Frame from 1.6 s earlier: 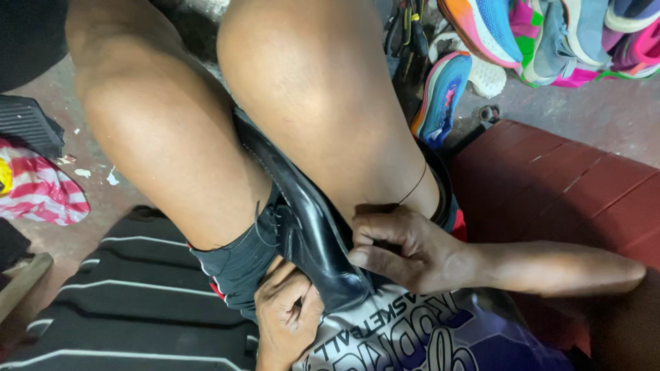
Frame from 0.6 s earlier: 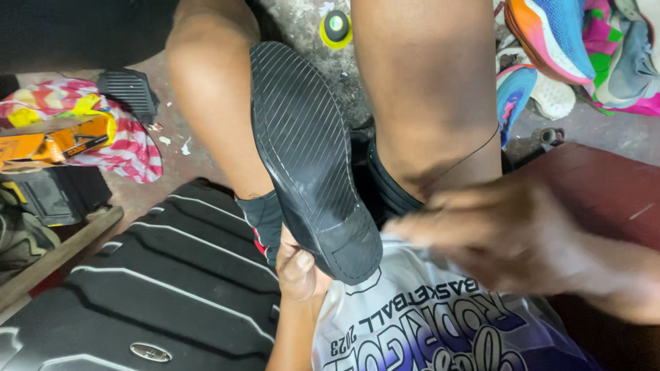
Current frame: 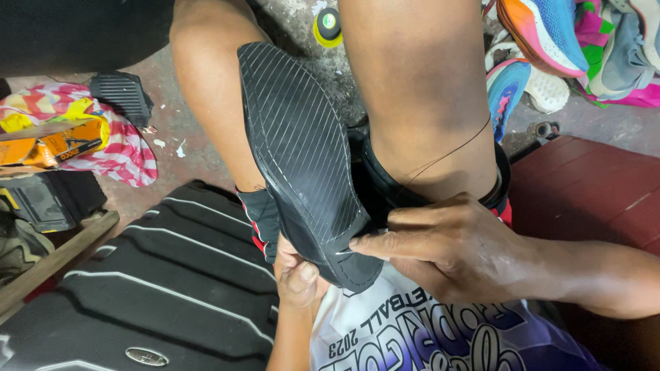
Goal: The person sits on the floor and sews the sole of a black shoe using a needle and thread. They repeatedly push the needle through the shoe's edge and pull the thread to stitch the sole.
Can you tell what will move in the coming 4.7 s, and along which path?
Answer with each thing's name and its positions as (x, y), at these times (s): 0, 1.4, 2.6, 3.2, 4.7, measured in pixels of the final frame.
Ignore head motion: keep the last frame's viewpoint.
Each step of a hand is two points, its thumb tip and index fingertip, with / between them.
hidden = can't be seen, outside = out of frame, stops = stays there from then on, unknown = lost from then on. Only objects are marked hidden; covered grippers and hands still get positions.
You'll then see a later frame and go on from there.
black leather shoe: (304, 167) (327, 191) (327, 187) (326, 182) (323, 179)
stitching awl needle: (349, 250) (392, 227) (390, 234) (386, 233) hidden
left hand: (312, 268)/(313, 220) (327, 271)/(338, 246) (344, 268)/(343, 267) (337, 268)/(333, 266) (328, 271)/(322, 272)
right hand: (399, 256)/(358, 242) (418, 228)/(396, 223) (419, 249)/(394, 232) (411, 243)/(378, 228) (391, 233)/(391, 229)

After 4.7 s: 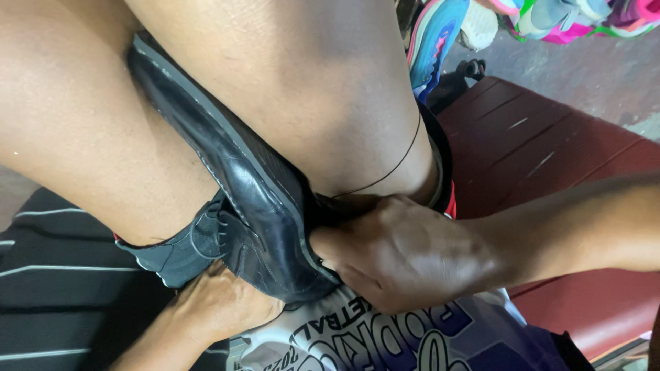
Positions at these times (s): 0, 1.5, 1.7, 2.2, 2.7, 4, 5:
black leather shoe: (247, 185) (255, 196) (255, 196) (255, 190) (254, 182) (262, 201) (239, 205)
black sewing thread: (392, 171) (367, 180) (372, 169) (369, 162) (366, 155) (375, 161) (390, 185)
left hand: (275, 284)/(267, 286) (238, 307)/(238, 304) (218, 282)/(238, 280) (280, 259)/(287, 265) (277, 263)/(287, 264) (349, 262)/(344, 250) (338, 296)/(303, 234)
right hand: (341, 258)/(341, 253) (354, 260)/(351, 259) (348, 253)/(348, 261) (364, 258)/(342, 246) (362, 252)/(356, 245) (387, 270)/(396, 236) (363, 302)/(357, 279)

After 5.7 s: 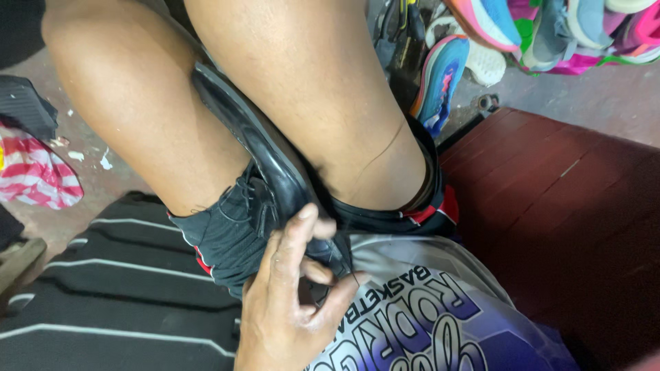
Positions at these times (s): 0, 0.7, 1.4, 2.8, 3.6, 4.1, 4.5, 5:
black leather shoe: (278, 175) (281, 184) (274, 177) (280, 178) (284, 181) (287, 178) (274, 191) (246, 197)
stitching awl needle: hidden hidden (357, 234) (352, 238) hidden hidden hidden (383, 117)
black sewing thread: (382, 153) (393, 149) (386, 163) (400, 154) (393, 118) (404, 125) (408, 147) (365, 217)
left hand: (359, 275)/(300, 204) (277, 268)/(273, 253) (268, 269)/(271, 264) (286, 259)/(271, 275) (308, 254)/(305, 258) (311, 255)/(301, 239) (283, 248)/(280, 210) (242, 292)/(258, 210)
right hand: (352, 243)/(328, 223) (366, 247)/(343, 196) (327, 282)/(316, 175) (357, 263)/(363, 229) (343, 224)/(370, 228) (331, 218)/(360, 222) (353, 185)/(346, 202) (421, 135)/(394, 114)

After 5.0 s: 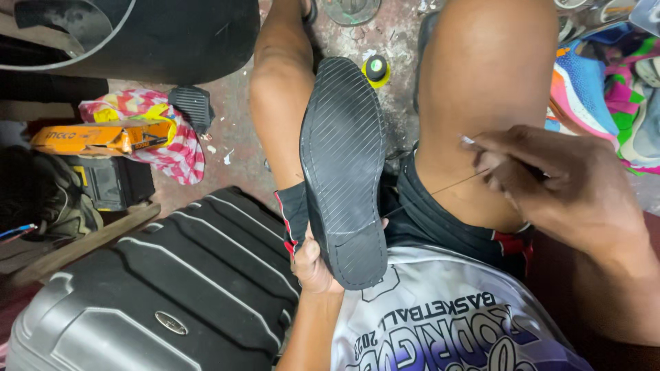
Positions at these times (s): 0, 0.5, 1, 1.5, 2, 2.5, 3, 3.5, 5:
black leather shoe: (343, 173) (342, 178) (345, 171) (348, 166) (366, 190) (373, 191) (374, 195) (376, 196) (389, 186)
stitching awl needle: (467, 140) (355, 255) (358, 245) (379, 233) (411, 224) (419, 229) (421, 234) (416, 242) hidden
black sewing thread: (443, 189) (492, 149) (492, 149) (492, 149) (492, 149) (492, 149) (492, 149) (492, 149) (469, 109)
left hand: (312, 247)/(340, 193) (319, 258)/(338, 205) (326, 257)/(341, 213) (347, 257)/(353, 225) (356, 250)/(364, 237) (361, 258)/(370, 231) (360, 281)/(365, 253) (364, 277)/(366, 266) (339, 272)/(342, 269)
right hand: (495, 160)/(477, 140) (400, 260)/(373, 249) (397, 252)/(372, 240) (426, 254)/(390, 229) (445, 229)/(417, 223) (450, 230)/(416, 226) (453, 238)/(432, 235) (442, 247)/(424, 239) (440, 244)/(438, 234)

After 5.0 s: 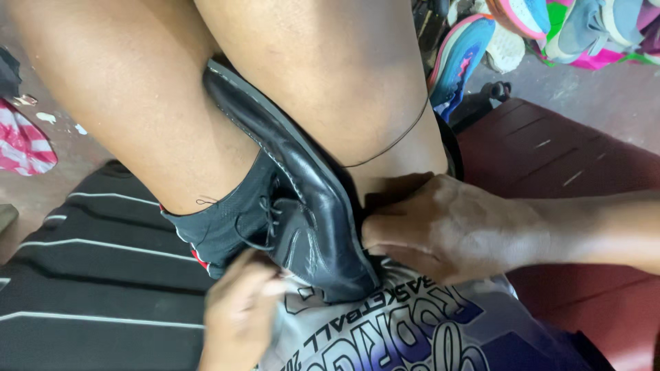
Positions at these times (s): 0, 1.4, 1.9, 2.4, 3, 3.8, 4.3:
black leather shoe: (307, 191) (293, 198) (287, 188) (289, 197) (305, 182) (294, 195) (301, 189)
stitching awl needle: hidden (352, 252) hidden hidden (408, 216) (380, 237) (385, 213)
black sewing thread: (397, 141) (395, 139) (391, 122) (404, 125) (409, 129) (420, 138) (402, 245)
left hand: (276, 290)/(281, 282) (299, 265)/(305, 277) (298, 263)/(307, 265) (292, 272)/(301, 270) (383, 251)/(376, 239) (306, 269)/(302, 232) (374, 288)/(320, 212)
right hand: (382, 251)/(378, 244) (383, 254)/(358, 245) (384, 252)/(379, 232) (400, 219)/(423, 194) (413, 256)/(437, 217) (394, 274)/(396, 266) (364, 245)/(355, 234)

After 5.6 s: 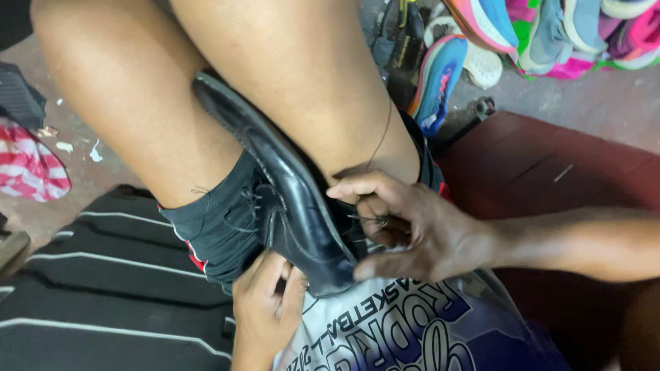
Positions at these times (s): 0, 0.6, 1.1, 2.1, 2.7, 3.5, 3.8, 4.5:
black leather shoe: (291, 191) (288, 182) (290, 199) (283, 195) (291, 179) (266, 190) (257, 187) (254, 183)
stitching awl needle: (377, 221) (365, 228) (371, 232) (388, 244) (383, 202) (376, 151) (308, 273) (304, 261)
black sewing thread: (379, 142) (392, 149) (384, 142) (388, 145) (387, 149) (394, 147) stops
left hand: (295, 266)/(294, 252) (218, 267)/(211, 301) (306, 264)/(296, 269) (315, 263)/(313, 263) (317, 267)/(309, 269) (273, 286)/(276, 229) (276, 289)/(273, 230) (283, 285)/(278, 234)
right hand: (362, 269)/(335, 189) (339, 281)/(322, 192) (389, 266)/(361, 184) (347, 269)/(359, 263) (310, 281)/(325, 268) (404, 173)/(383, 162) (368, 270)/(328, 259) (354, 270)/(321, 253)

